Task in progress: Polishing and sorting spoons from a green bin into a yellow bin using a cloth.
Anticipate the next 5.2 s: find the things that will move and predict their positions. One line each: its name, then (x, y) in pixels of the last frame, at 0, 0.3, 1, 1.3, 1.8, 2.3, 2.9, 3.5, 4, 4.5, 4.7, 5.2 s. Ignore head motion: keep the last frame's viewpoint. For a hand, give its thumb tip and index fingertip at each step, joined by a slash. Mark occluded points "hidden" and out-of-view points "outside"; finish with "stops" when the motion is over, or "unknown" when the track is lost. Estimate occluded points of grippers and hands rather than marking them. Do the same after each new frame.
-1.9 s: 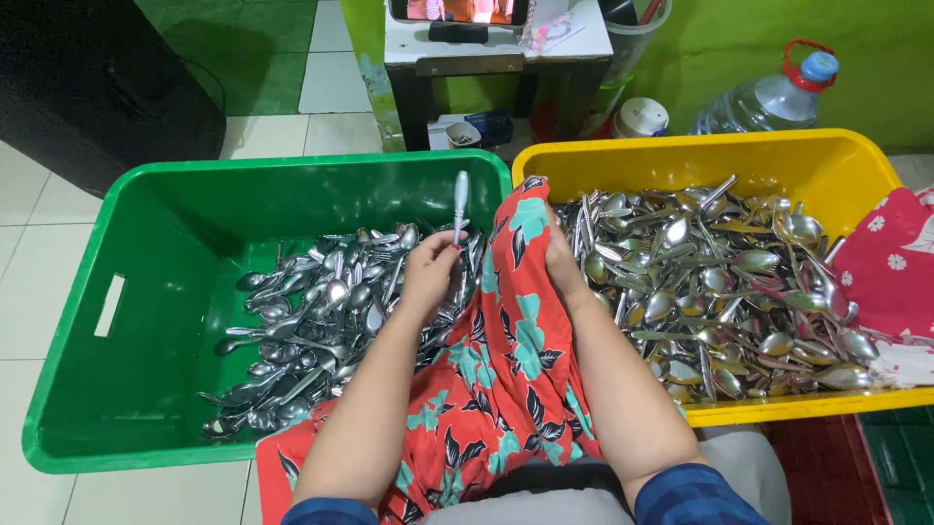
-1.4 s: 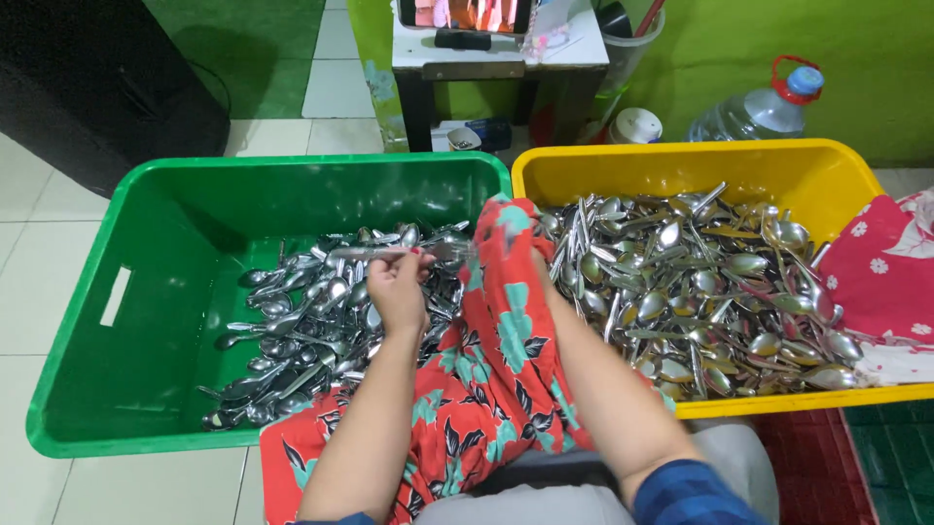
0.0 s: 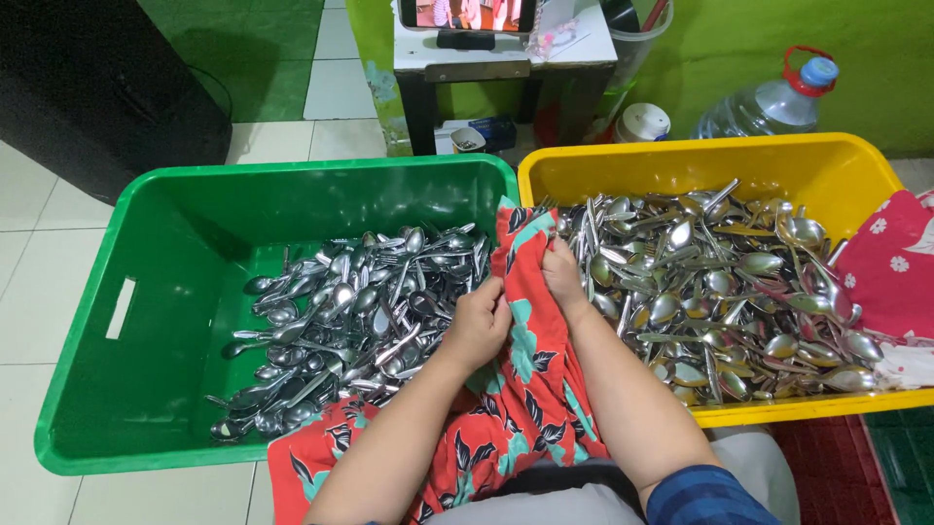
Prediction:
metal fork: (518, 255) (520, 255) (521, 278) (516, 249) (514, 269) (519, 250) (506, 238) (545, 231) (542, 198) hidden hidden hidden
left hand: (504, 297)/(514, 302) (505, 299)/(507, 306) (486, 309)/(484, 321) (492, 294)/(494, 305) (507, 294)/(507, 306) (498, 287)/(499, 303) (486, 290)/(490, 302) (497, 285)/(500, 285) (481, 277)/(482, 283) (394, 287)/(357, 278) (404, 324)/(372, 311) (394, 309)/(392, 317)
right hand: (529, 239)/(531, 255) (529, 232)/(522, 239) (575, 212)/(574, 223) (563, 218)/(554, 232) (545, 232)/(542, 227) (564, 223)/(561, 229) (497, 255)/(502, 254) (551, 232)/(549, 228) (498, 273)/(501, 261) (550, 232)/(555, 227) (547, 237)/(551, 228) (541, 241)/(545, 225)

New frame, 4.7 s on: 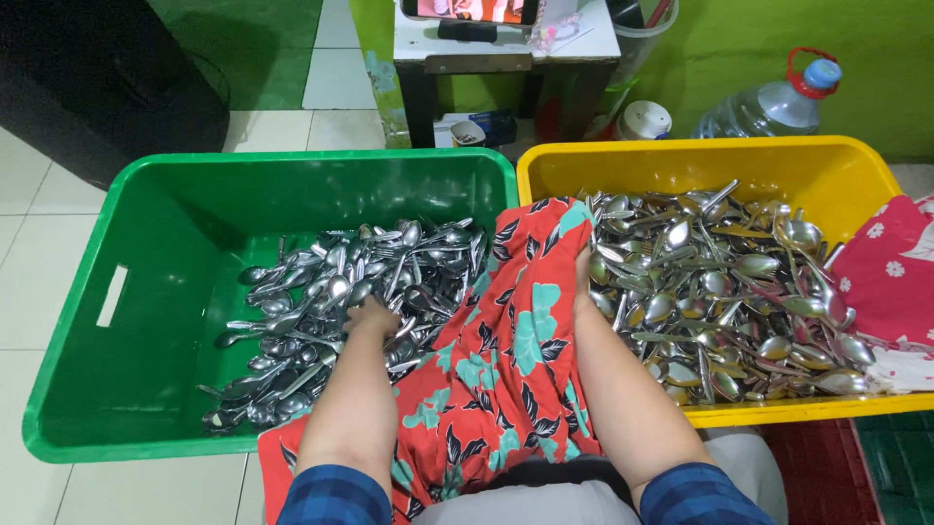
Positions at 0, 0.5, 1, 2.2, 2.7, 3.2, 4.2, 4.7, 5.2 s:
red floral cloth: (493, 365) (496, 362) (495, 364) (504, 365) (506, 376) stops
metal spoon: hidden hidden (427, 243) (469, 236) (494, 255) (504, 256) (523, 260) (520, 256) (506, 236)
left hand: (402, 315)/(370, 302) (392, 300)/(390, 308) (435, 237)/(437, 248) (462, 263)/(465, 282) (487, 278)/(487, 296) (502, 281)/(504, 300) (505, 281)/(504, 302) (500, 280)/(502, 300) (487, 276)/(491, 296)
right hand: (548, 232)/(552, 223) (541, 236)/(545, 220) (531, 241)/(535, 216) (571, 218)/(572, 206) (507, 247)/(510, 236) (538, 235)/(536, 236) (560, 217)/(563, 209) (563, 229)/(563, 224) (524, 248)/(518, 246)

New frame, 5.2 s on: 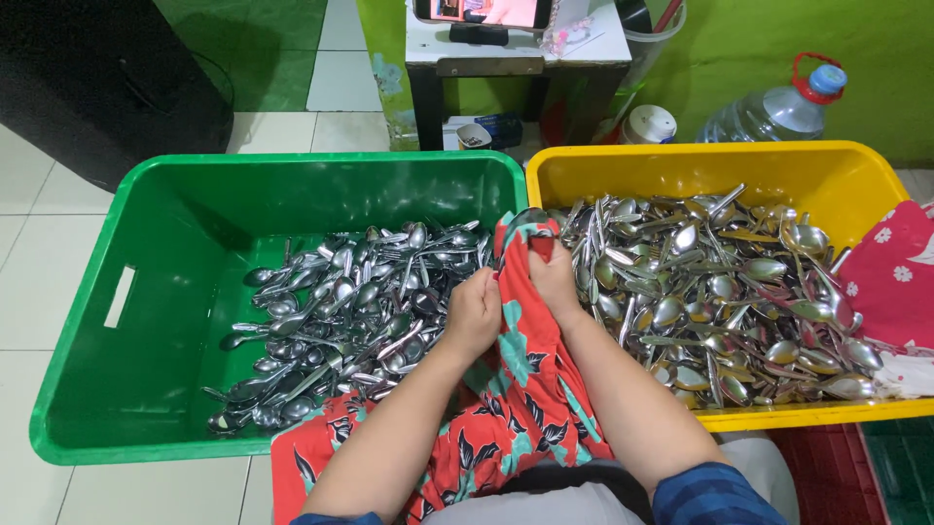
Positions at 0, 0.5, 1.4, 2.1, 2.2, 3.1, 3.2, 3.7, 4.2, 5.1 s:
red floral cloth: (514, 376) (512, 373) (508, 379) (498, 365) (499, 366) (500, 367) (499, 367) (502, 367) (507, 367) (514, 373)
metal spoon: (511, 238) (527, 249) (543, 221) hidden hidden hidden hidden hidden hidden hidden
metal spoon: hidden hidden hidden hidden hidden (400, 241) (401, 239) (424, 212) (500, 265) (521, 253)
left hand: (493, 278)/(496, 298) (500, 280)/(508, 289) (496, 276)/(478, 265) (430, 315)/(391, 281) (430, 324)/(397, 303) (396, 252)/(406, 244) (402, 242)/(397, 226) (390, 233)/(377, 236) (484, 283)/(490, 263) (506, 277)/(509, 293)
right hand: (529, 250)/(523, 248) (554, 246)/(549, 249) (517, 265)/(521, 258) (558, 234)/(550, 231) (556, 233)/(548, 230) (561, 230)/(549, 224) (559, 232)/(548, 226) (558, 229)/(546, 227) (528, 231)/(535, 213) (538, 242)/(545, 231)

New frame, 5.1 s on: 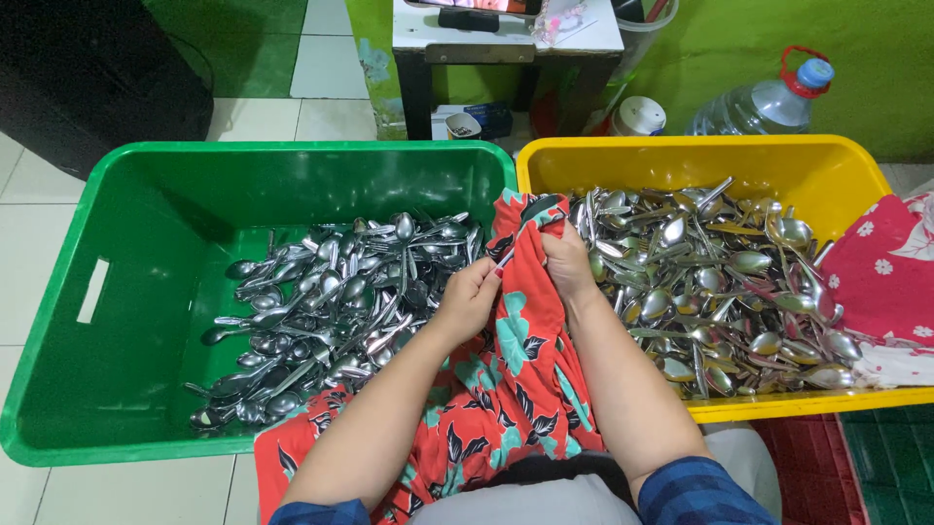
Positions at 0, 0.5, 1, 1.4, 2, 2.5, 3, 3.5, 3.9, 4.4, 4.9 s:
metal spoon: (511, 248) (522, 258) (527, 252) (520, 246) (512, 227) (552, 225) (550, 222) (551, 198) hidden hidden hidden
left hand: (496, 272)/(499, 288) (506, 281)/(507, 297) (501, 273)/(503, 291) (500, 272)/(505, 289) (490, 265)/(499, 282) (502, 273)/(507, 265) (497, 262)/(504, 274) (479, 257)/(483, 270) (420, 249)/(403, 252) (397, 306)/(373, 294) (397, 317)/(391, 315)
right hand: (528, 237)/(535, 226) (548, 208)/(557, 206) (576, 208)/(573, 217) (552, 223)/(542, 224) (491, 243)/(498, 234) (562, 220)/(564, 210) (549, 220)/(551, 211) (495, 255)/(499, 235) (556, 235)/(557, 225) (548, 235)/(548, 229) (546, 237)/(542, 231)

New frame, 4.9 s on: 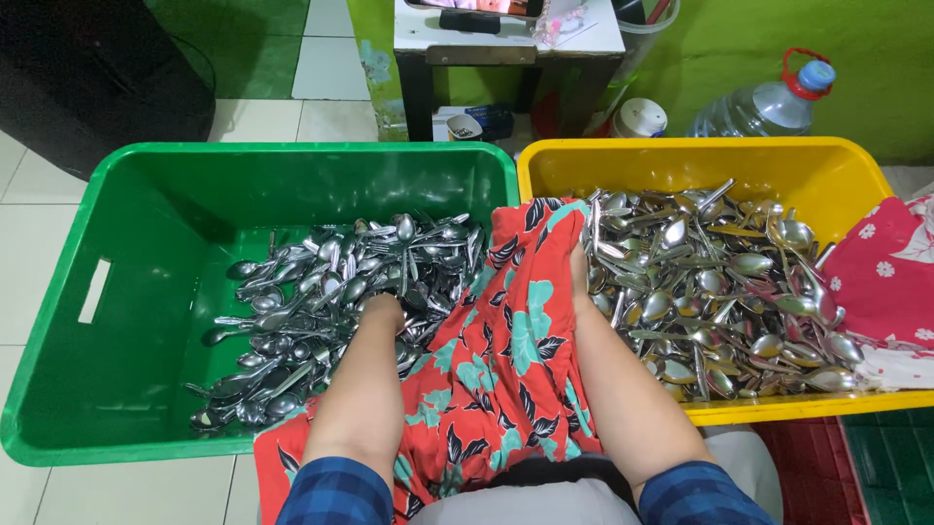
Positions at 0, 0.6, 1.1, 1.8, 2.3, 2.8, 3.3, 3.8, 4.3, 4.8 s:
red floral cloth: (496, 362) (490, 364) (492, 371) (508, 367) stops
metal spoon: hidden (406, 234) (471, 249) (516, 255) (516, 255) (524, 257) (523, 252) (507, 254) (519, 260) (521, 241)
left hand: (397, 318)/(391, 316) (418, 238)/(415, 245) (479, 266)/(475, 237) (508, 273)/(513, 283) (507, 275)/(512, 287) (510, 275)/(512, 284) (504, 275)/(507, 283) (498, 272)/(504, 282) (506, 276)/(508, 287) (500, 272)/(502, 281)
right hand: (545, 240)/(542, 234) (535, 237)/(528, 232) (493, 263)/(487, 236) (542, 215)/(542, 218) (537, 219)/(544, 218) (576, 207)/(579, 216) (567, 221)/(559, 223) (526, 245)/(532, 219) (567, 214)/(577, 207) (548, 226)/(540, 230)

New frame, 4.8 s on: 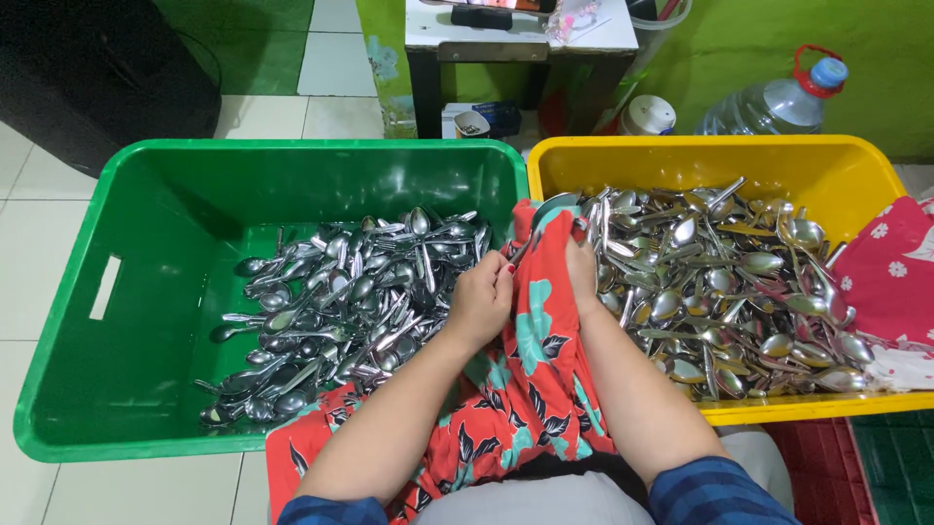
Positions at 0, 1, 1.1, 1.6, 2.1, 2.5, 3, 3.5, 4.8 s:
red floral cloth: (517, 367) (511, 362) (508, 363) (504, 368) (498, 373) (502, 366) stops
metal spoon: (531, 238) (559, 227) (560, 225) (558, 210) (568, 185) hidden hidden hidden hidden
left hand: (510, 269)/(512, 278) (506, 275)/(507, 261) (505, 273)/(504, 262) (505, 273)/(503, 263) (499, 262)/(481, 251) (424, 271)/(403, 257) (418, 325)/(390, 287) (401, 326)/(387, 307) (471, 270)/(479, 270)
right hand: (558, 222)/(549, 227) (578, 223)/(575, 222) (578, 221)/(574, 221) (523, 243)/(529, 230) (526, 252)/(525, 232) (563, 227)/(562, 225) (555, 229)/(553, 226) (550, 228)/(549, 226) (538, 232)/(537, 230)

